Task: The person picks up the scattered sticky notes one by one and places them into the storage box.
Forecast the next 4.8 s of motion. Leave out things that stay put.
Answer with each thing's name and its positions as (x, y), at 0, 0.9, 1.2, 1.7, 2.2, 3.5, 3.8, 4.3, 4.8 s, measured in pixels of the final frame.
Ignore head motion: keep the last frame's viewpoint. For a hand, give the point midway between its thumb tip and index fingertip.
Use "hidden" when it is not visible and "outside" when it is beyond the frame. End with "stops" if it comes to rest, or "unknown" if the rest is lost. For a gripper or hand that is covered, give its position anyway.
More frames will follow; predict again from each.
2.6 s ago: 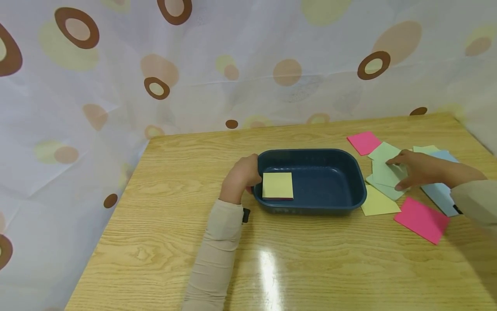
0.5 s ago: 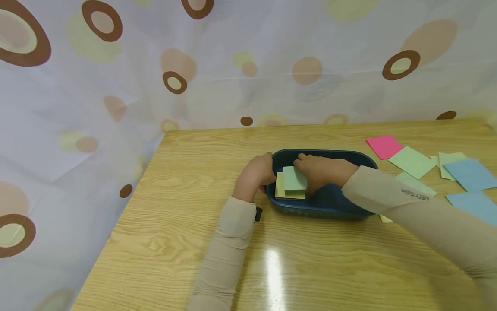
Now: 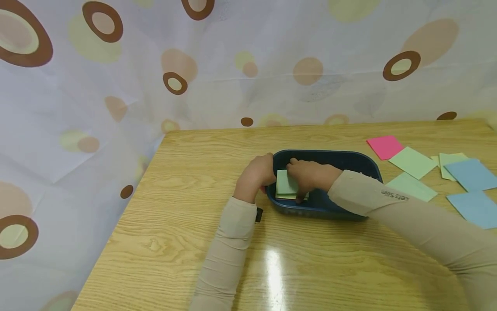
light green sticky note pad: (413, 162) (413, 162) (413, 162) (413, 162) (413, 162) (410, 161) (410, 161) (408, 163) (398, 132)
right hand: (297, 186) (295, 187) (295, 187) (296, 169) (392, 131) (403, 158) (402, 158) (402, 162) (388, 136)

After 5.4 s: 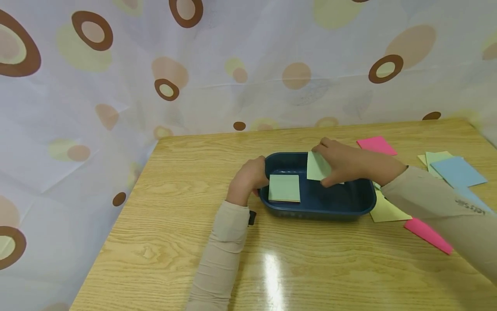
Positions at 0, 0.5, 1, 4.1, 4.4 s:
light green sticky note pad: (324, 168) (318, 187) (315, 190) stops
right hand: (319, 167) (313, 185) (309, 188) unknown

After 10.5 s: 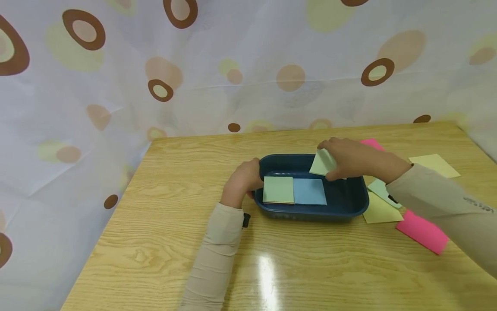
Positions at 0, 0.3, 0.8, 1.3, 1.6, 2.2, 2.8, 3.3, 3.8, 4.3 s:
light green sticky note pad: (325, 163) (318, 181) (312, 188) stops
right hand: (324, 162) (313, 179) (308, 190) (307, 192) (306, 192) (305, 191) (317, 142) (366, 140) (367, 153) (366, 151)

